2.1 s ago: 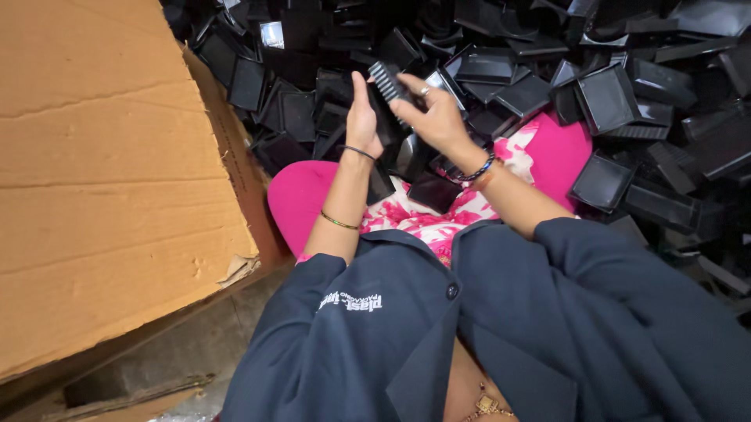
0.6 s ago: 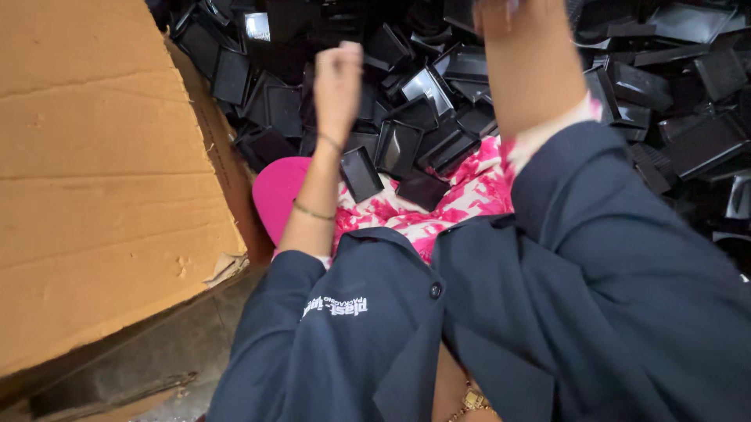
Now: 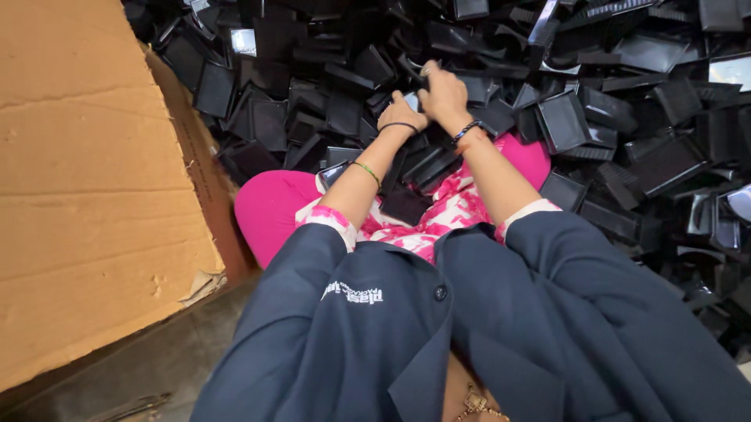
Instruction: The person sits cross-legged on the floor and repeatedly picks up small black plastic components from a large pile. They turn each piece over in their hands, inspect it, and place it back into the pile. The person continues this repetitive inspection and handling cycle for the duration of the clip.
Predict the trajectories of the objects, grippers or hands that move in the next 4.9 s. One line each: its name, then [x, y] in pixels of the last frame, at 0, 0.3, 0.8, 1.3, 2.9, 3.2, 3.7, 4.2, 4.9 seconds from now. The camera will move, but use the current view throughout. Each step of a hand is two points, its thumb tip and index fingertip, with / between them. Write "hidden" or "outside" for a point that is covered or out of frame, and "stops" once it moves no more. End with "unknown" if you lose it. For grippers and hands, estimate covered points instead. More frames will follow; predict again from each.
black plastic tray: [410, 103] [396, 97] [354, 130] [355, 135] hidden hidden hidden hidden hidden
black ribbed plastic lid: hidden [475, 90] [473, 75] [376, 118] [477, 48] hidden hidden hidden hidden
black plastic tray: hidden hidden hidden hidden hidden hidden [390, 95] [378, 105] [353, 119]
black ribbed plastic lid: hidden hidden hidden [502, 89] [502, 89] [502, 89] [500, 94] [470, 93] [370, 120]
left hand: [438, 104]/[393, 90] [385, 84]/[379, 74] [327, 81]/[356, 95] [334, 94]/[366, 89] [362, 110]/[354, 104] [408, 143]/[390, 113] [401, 102]/[377, 83] [386, 102]/[374, 91] [324, 96]/[358, 79]
right hand: [416, 90]/[422, 66] [478, 88]/[489, 62] [453, 101]/[475, 70] [371, 147]/[380, 109] [391, 53]/[397, 36] [415, 116]/[418, 100] [508, 98]/[510, 85] [463, 119]/[480, 84] [367, 141]/[375, 112]

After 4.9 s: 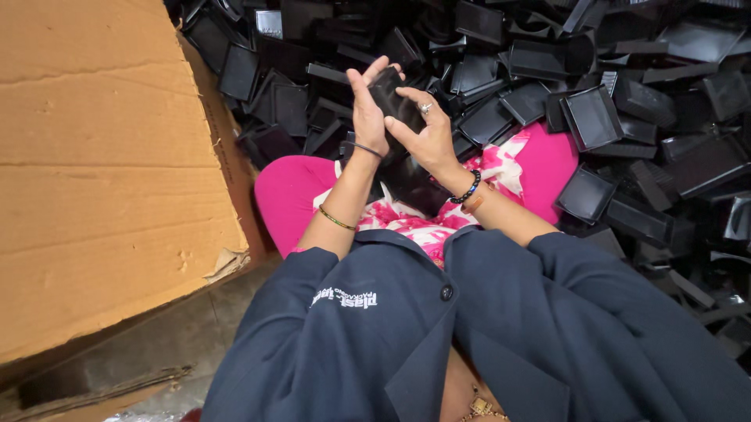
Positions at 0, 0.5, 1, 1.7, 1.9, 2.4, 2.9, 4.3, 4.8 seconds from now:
black plastic tray: hidden hidden hidden [373, 114] [367, 113] [343, 92] [367, 106] hidden hidden
black ribbed plastic lid: hidden hidden hidden outside outside [392, 76] [388, 78] hidden hidden
black ribbed plastic lid: hidden hidden hidden hidden [472, 62] [472, 62] [472, 62] [472, 62] [462, 105]
left hand: [350, 74]/[385, 57] [384, 96]/[373, 57] [375, 80]/[371, 72] [377, 103]/[354, 91] [355, 97]/[346, 90] [298, 74]/[340, 51] [338, 81]/[370, 72] [390, 96]/[385, 95] [468, 21]/[480, 0]
right hand: [392, 123]/[402, 93] [402, 118]/[393, 112] unknown

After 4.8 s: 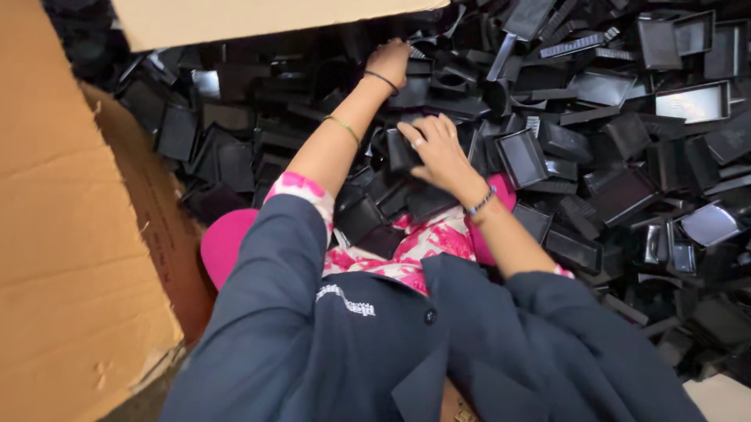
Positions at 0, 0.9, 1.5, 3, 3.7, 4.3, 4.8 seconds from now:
black plastic tray: hidden [369, 122] [294, 117] hidden hidden hidden hidden
black ribbed plastic lid: [405, 148] [405, 136] [376, 115] hidden hidden hidden hidden
left hand: [404, 67]/[412, 48] [374, 132]/[358, 115] [281, 95]/[279, 73] unknown
right hand: [416, 168]/[402, 121] [397, 148]/[421, 113] [363, 130]/[377, 95] [367, 90]/[370, 81] outside [362, 82]/[350, 56] [349, 131]/[342, 98]

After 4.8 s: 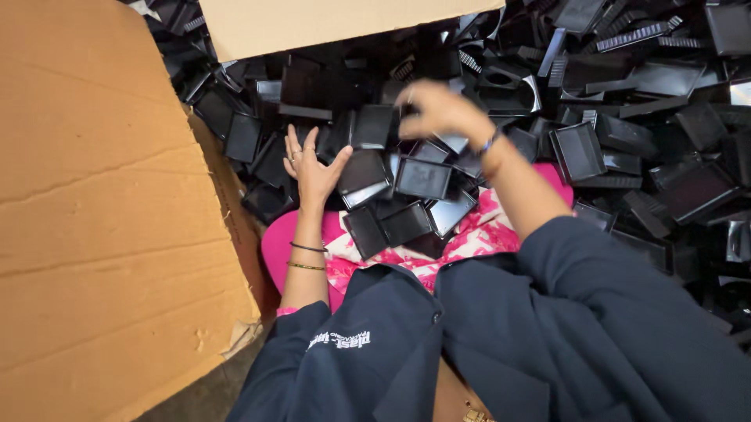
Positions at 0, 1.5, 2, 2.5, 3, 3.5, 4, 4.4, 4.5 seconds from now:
black plastic case half: hidden hidden [398, 148] [416, 204] [415, 224] [415, 224] hidden hidden hidden
black plastic tray: hidden hidden hidden [374, 195] [317, 162] [325, 178] [344, 172] [332, 203] [347, 204]
black ribbed plastic lid: hidden hidden hidden hidden [420, 145] [458, 129] [367, 178] [352, 199] [377, 188]
left hand: [350, 149]/[316, 126] [350, 136]/[331, 132] [343, 96]/[325, 94] [407, 211]/[363, 163] [289, 142]/[304, 131] [349, 159]/[297, 153] [344, 179]/[341, 153] [296, 189]/[332, 170] [297, 188]/[336, 171]
right hand: [402, 135]/[395, 105] [380, 50]/[380, 25] [410, 127]/[421, 82] [391, 208]/[378, 172] [415, 178]/[424, 152] [476, 142]/[477, 114] [381, 205]/[380, 162] [361, 225]/[361, 189] [373, 212]/[377, 177]

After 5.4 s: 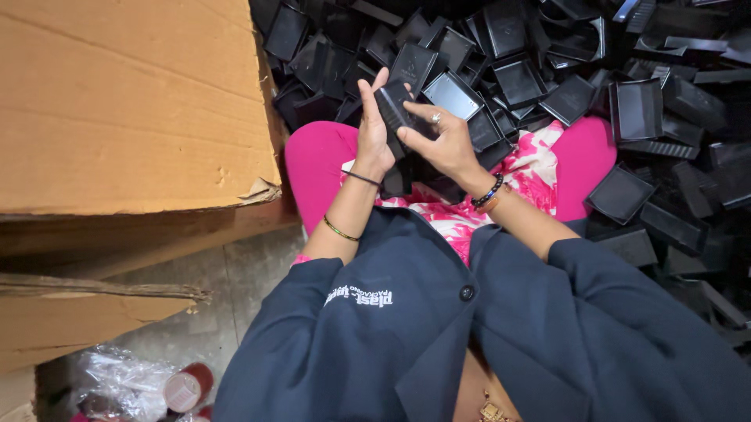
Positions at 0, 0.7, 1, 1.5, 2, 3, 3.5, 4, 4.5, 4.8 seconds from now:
black plastic tray: hidden hidden [390, 127] [375, 112] [359, 95] [382, 121] hidden hidden hidden hidden
black ribbed plastic lid: hidden hidden [444, 146] [444, 146] [429, 142] [396, 119] [530, 41] hidden hidden hidden
black ribbed plastic lid: hidden hidden hidden hidden [476, 121] [476, 121] [476, 121] [476, 121] [468, 91] [418, 108]
left hand: [359, 85]/[388, 69] [334, 81]/[359, 78] [342, 61]/[350, 59] [415, 89]/[404, 80] [314, 66]/[345, 56] [354, 83]/[391, 82] [345, 61]/[368, 49] [404, 114]/[382, 114] [411, 123]/[396, 116] [372, 92]/[388, 82]
right hand: [404, 135]/[409, 107] [408, 115]/[407, 75] unknown

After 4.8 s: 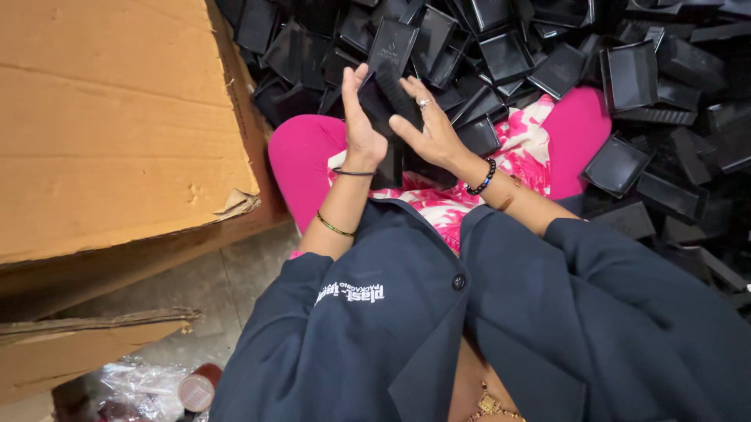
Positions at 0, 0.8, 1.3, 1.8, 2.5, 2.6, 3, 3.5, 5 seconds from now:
black plastic tray: [373, 103] [369, 118] hidden hidden hidden hidden hidden hidden hidden
black ribbed plastic lid: [399, 96] [381, 115] [382, 92] hidden hidden hidden hidden hidden hidden
black plastic tray: hidden hidden hidden [394, 42] [366, 38] [367, 46] [396, 89] [373, 91] hidden
black ribbed plastic lid: hidden hidden hidden hidden [498, 80] [495, 81] [436, 66] [403, 82] hidden
left hand: [352, 81]/[368, 68] [337, 72]/[378, 72] [301, 99]/[331, 68] [418, 49]/[417, 32] [354, 39]/[347, 17] [353, 50]/[349, 24] [380, 75]/[396, 57] [337, 67]/[371, 47] [368, 58]/[352, 51]
right hand: [395, 122]/[403, 84] [386, 153]/[393, 101] [388, 105]/[379, 58] outside [498, 86]/[510, 60] [488, 97]/[509, 67] [444, 106]/[444, 61] [396, 105]/[408, 65] [418, 43]/[429, 11]

